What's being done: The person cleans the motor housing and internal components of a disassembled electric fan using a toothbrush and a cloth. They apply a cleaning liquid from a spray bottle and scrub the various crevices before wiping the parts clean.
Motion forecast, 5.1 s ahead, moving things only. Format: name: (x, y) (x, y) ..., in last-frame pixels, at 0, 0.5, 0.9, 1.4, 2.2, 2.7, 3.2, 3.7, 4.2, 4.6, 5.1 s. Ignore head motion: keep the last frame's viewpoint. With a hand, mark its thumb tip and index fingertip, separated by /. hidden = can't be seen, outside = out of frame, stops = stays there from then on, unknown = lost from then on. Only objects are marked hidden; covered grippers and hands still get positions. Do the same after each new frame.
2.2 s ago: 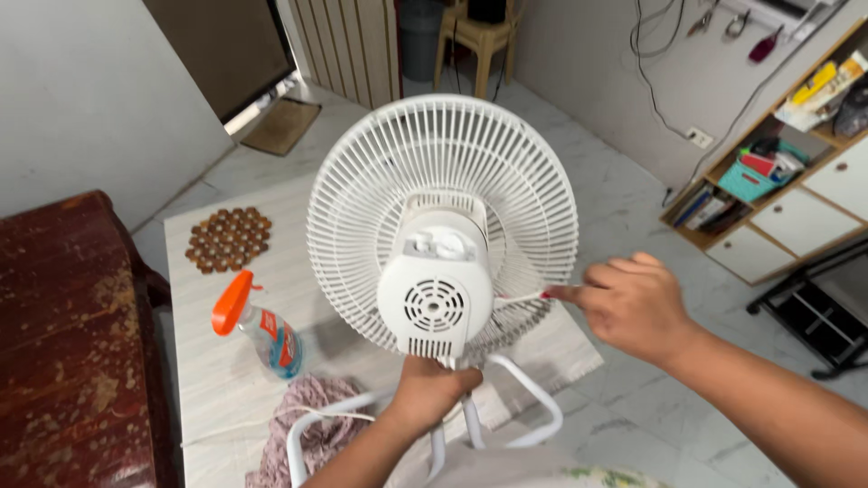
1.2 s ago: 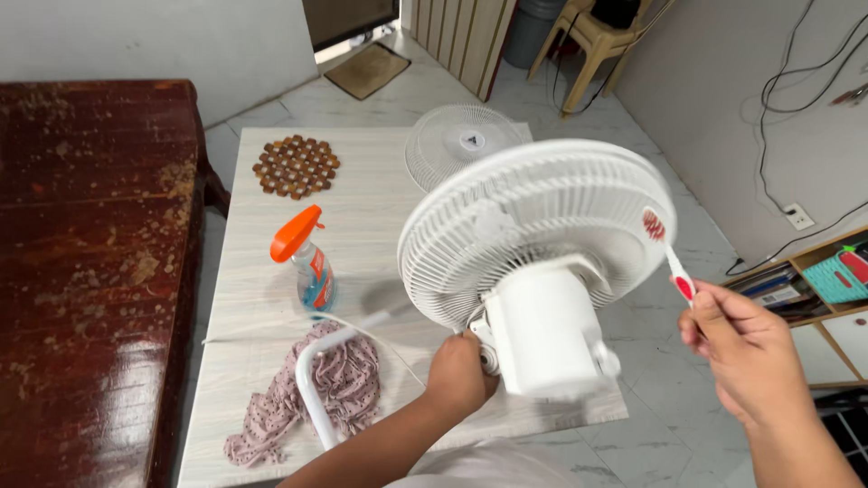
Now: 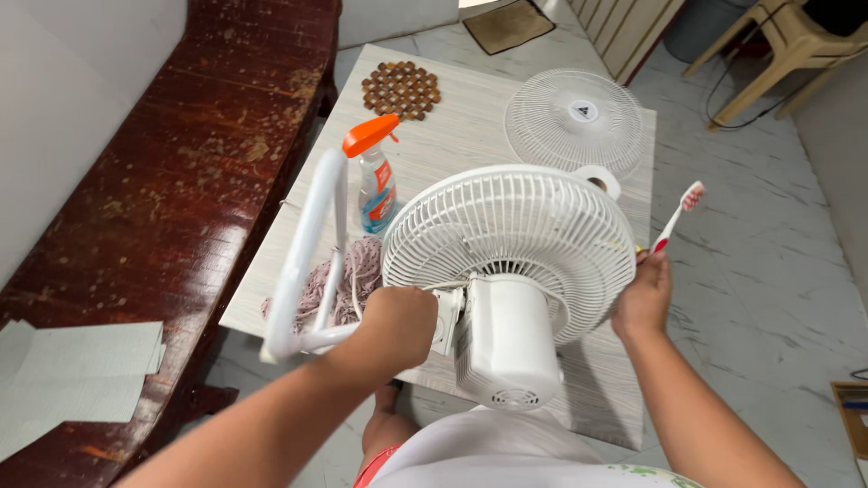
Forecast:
white electric fan body with stand: (499, 278) (480, 278) (464, 278) (470, 278) (469, 279) (477, 275) (471, 274) (464, 276) (464, 284) (463, 285) (473, 290)
red and white toothbrush: (667, 233) (557, 220) (462, 275) (484, 259) (473, 267) (525, 245) (526, 264) (549, 255) (503, 208) (499, 260) (476, 248)
right hand: (663, 255)/(639, 262) (593, 231)/(578, 216) (500, 264)/(478, 264) (519, 250)/(500, 252) (515, 245)/(508, 249) (535, 249)/(521, 248) (560, 263)/(551, 253) (569, 265)/(557, 258) (524, 229)/(509, 229) (525, 239)/(525, 237) (464, 205)/(461, 204)

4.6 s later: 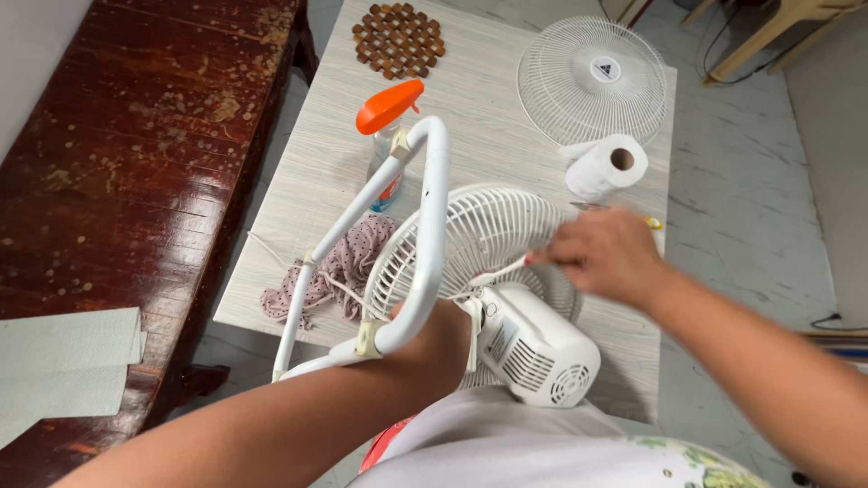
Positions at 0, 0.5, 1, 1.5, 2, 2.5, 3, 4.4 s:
red and white toothbrush: (522, 263) (501, 255) (491, 242) (498, 255) (498, 214) (495, 231) (510, 224) (531, 179)
left hand: (442, 350)/(439, 340) (445, 349)/(443, 338) (447, 353)/(444, 339) (446, 352)/(443, 339) (447, 352)/(445, 339) (442, 348)/(441, 333) (445, 344)/(441, 332) (444, 280)/(445, 277)
right hand: (553, 240)/(554, 237) (485, 203)/(481, 202) (491, 195)/(484, 195) (511, 182)/(500, 194) (513, 222)/(503, 225) (517, 246)/(513, 245) (538, 235)/(528, 238) (511, 203)/(534, 210)

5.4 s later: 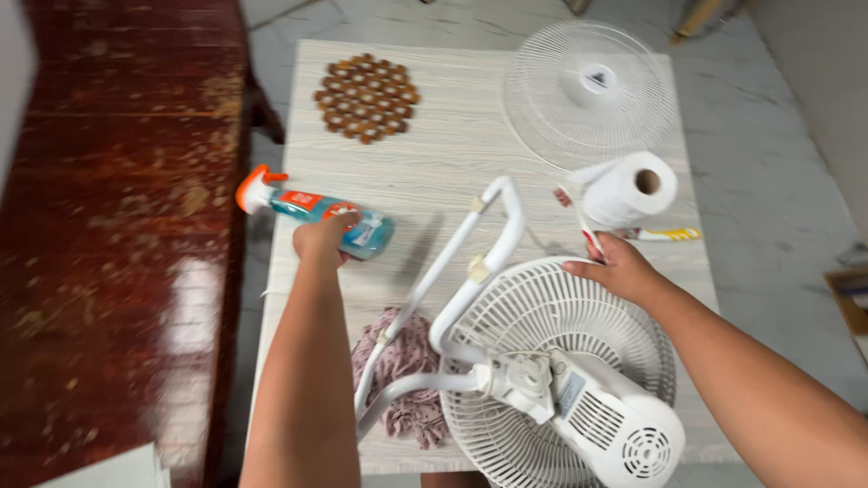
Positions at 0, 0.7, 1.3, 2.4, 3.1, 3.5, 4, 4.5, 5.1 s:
white electric fan body with stand: (545, 369) (561, 370) (547, 373) (460, 442) (440, 444) (477, 432) (495, 424) (506, 428) (499, 415)
red and white toothbrush: (586, 229) (600, 225) (595, 227) (595, 338) stops
spray bottle with orange trigger: (323, 214) (440, 155) (440, 162) (440, 162) (562, 153) (721, 400) (706, 416) (795, 445) (830, 352)
left hand: (358, 217)/(324, 230) (444, 205)/(419, 170) (449, 487)/(429, 455) (391, 444)/(372, 426) (389, 447)/(368, 439) (435, 432)/(415, 421) (455, 428)/(442, 410) (470, 428)/(458, 406) (460, 425)/(452, 396)
right hand: (567, 269)/(596, 263) (577, 270)/(605, 256) (570, 274)/(603, 260) (501, 215)/(527, 184) (558, 69)/(574, 45) (635, 377)/(575, 325) (631, 393)/(597, 371) (594, 320)/(541, 283) (645, 221)/(611, 193)

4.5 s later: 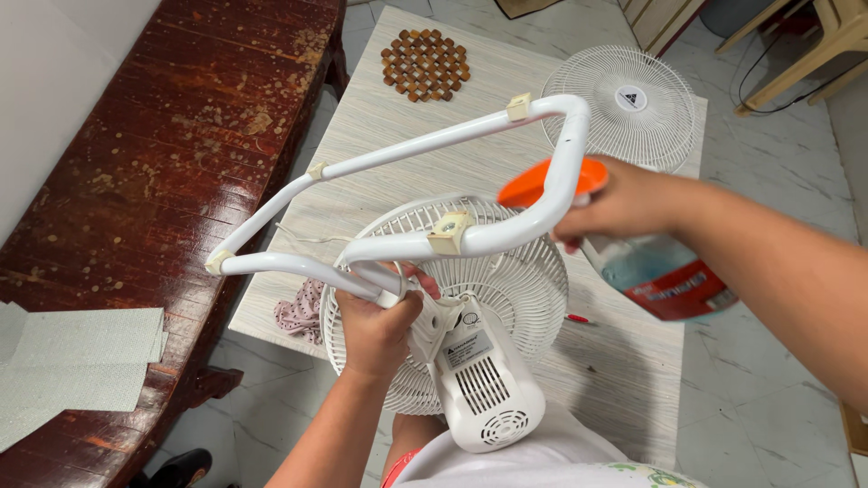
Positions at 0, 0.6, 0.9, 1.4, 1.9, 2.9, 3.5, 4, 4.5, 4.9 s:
white electric fan body with stand: (445, 305) (442, 293) (446, 293) (448, 287) (454, 290) (457, 293) (472, 297) (470, 301) (465, 313) (457, 313)
red and white toothbrush: (572, 317) (572, 317) (572, 317) (572, 317) (575, 291) (594, 261) (523, 318) (511, 307) (546, 296) (534, 280)
spray bottle with orange trigger: (627, 247) (677, 203) (593, 189) stops
left hand: (415, 297)/(410, 272) (407, 291)/(408, 262) (397, 290)/(393, 256) (398, 288)/(395, 253) (414, 279)/(413, 251) (445, 273)/(445, 255) (437, 277)/(431, 254) (446, 278)/(439, 258) (435, 279)/(429, 254) (423, 271)/(425, 245)
right hand: (545, 232)/(513, 201) (622, 178)/(601, 152) (572, 174)/(592, 132) (572, 217)/(611, 194) (584, 303)/(593, 301) (602, 284)/(596, 277) (553, 298)/(552, 299) (535, 320)/(525, 315) (553, 293)/(552, 289) (540, 269)/(541, 261)

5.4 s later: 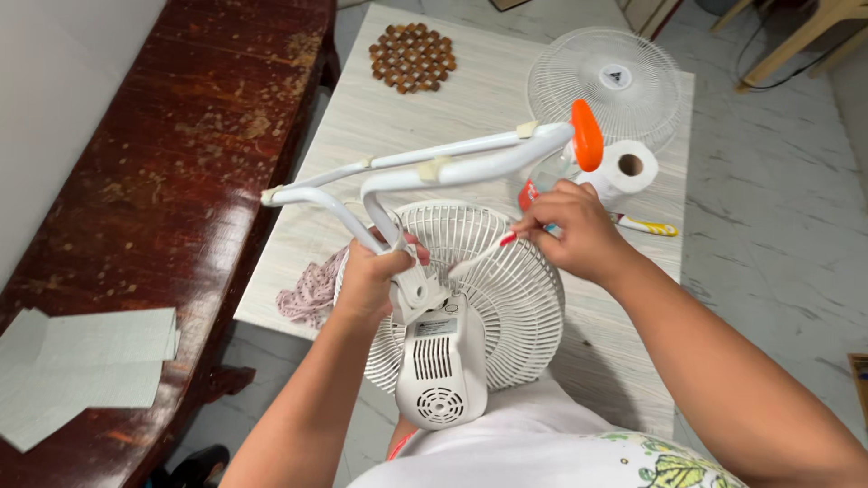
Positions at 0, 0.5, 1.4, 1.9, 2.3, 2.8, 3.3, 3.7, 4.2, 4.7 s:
white electric fan body with stand: (439, 296) (433, 277) (461, 281) (459, 275) (460, 270) (459, 276) (463, 271) (465, 277) (470, 272) (473, 278)
red and white toothbrush: (499, 244) (479, 269) (542, 199) (534, 203) (541, 254) (554, 260) (527, 275) (598, 252) (584, 199) (525, 187)
left hand: (406, 260)/(407, 238) (413, 262)/(407, 238) (439, 266)/(441, 236) (440, 256)/(439, 230) (438, 253)/(438, 228) (430, 251)/(433, 227) (435, 255)/(433, 226) (431, 258)/(436, 232) (435, 262)/(436, 234) (471, 289)/(453, 252)
right hand: (508, 242)/(506, 239) (525, 281)/(513, 271) (566, 222)/(564, 210) (561, 234)/(559, 226) (571, 266)/(558, 261) (566, 294)/(555, 287) (544, 306)/(544, 302) (601, 277)/(599, 275) (599, 221)/(593, 204) (558, 205)/(563, 199)

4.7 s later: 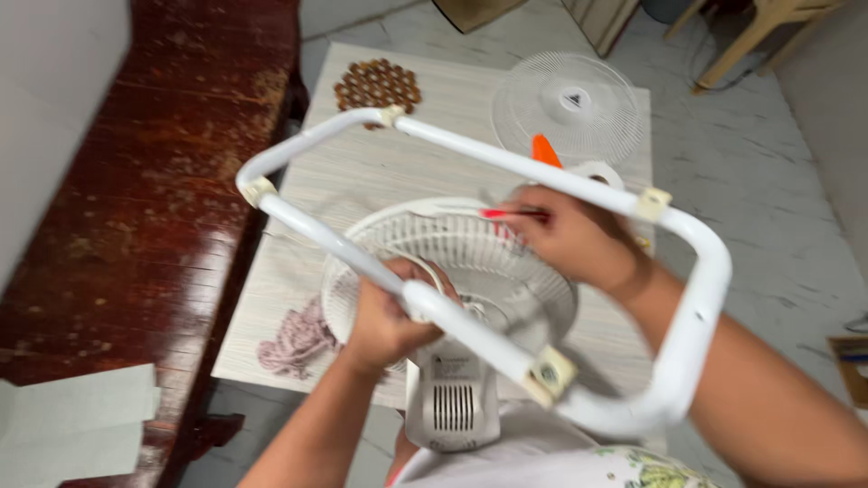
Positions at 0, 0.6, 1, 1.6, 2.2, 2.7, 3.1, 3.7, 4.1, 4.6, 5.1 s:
red and white toothbrush: (486, 213) (522, 222) (512, 226) (520, 264) (518, 272) (577, 277) (551, 253) (554, 279) (569, 257) (572, 262) (548, 270)
left hand: (444, 322)/(422, 285) (458, 363)/(429, 297) (464, 373)/(437, 316) (458, 353)/(443, 311) (442, 352)/(425, 322) (449, 373)/(418, 316) (439, 348)/(435, 314) (453, 313)/(436, 302) (442, 315)/(427, 305) (427, 304)/(410, 295) (429, 301)/(413, 296)
right hand: (523, 224)/(527, 217) (543, 240)/(541, 228) (550, 247)/(542, 238) (557, 277)/(547, 272) (557, 276)/(544, 270) (598, 299)/(593, 287) (603, 300)/(569, 281) (592, 296)/(574, 281) (592, 304)/(585, 294) (588, 301)/(576, 286) (550, 339)/(535, 329)

